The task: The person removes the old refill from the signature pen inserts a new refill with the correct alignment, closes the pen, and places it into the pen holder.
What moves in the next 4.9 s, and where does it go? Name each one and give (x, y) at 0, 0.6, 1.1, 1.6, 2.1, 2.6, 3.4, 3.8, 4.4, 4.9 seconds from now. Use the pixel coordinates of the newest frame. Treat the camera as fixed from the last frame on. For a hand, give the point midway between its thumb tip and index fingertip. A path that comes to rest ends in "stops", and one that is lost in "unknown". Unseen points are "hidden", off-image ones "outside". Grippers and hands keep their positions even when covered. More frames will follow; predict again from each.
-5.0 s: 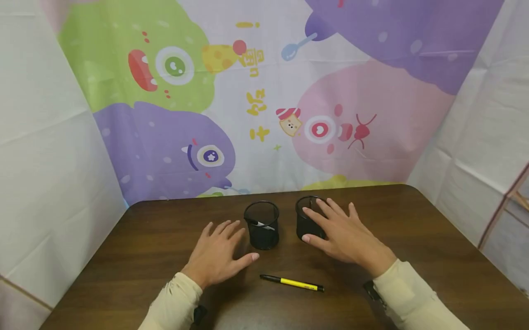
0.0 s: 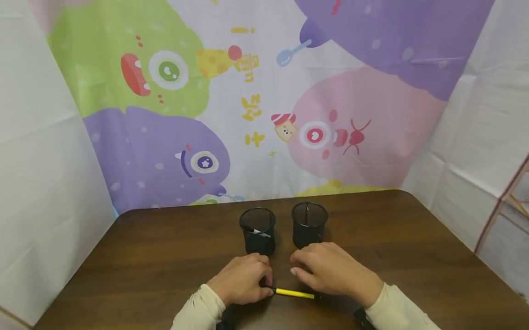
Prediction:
yellow and black pen: (288, 292) (286, 287) (285, 282) (286, 274) (287, 269) (288, 267) (288, 265) stops
left hand: (268, 285) (267, 283) (267, 278) (268, 271) (269, 266) (270, 263) (267, 262) stops

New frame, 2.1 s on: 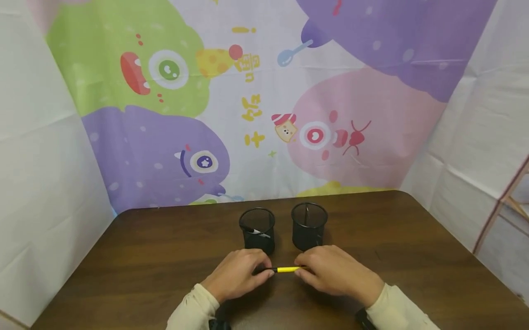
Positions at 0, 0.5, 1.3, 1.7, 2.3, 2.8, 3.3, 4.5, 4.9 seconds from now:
right hand: (294, 269) (296, 266) (297, 265) (297, 264) (296, 261) (295, 262) (294, 261) stops

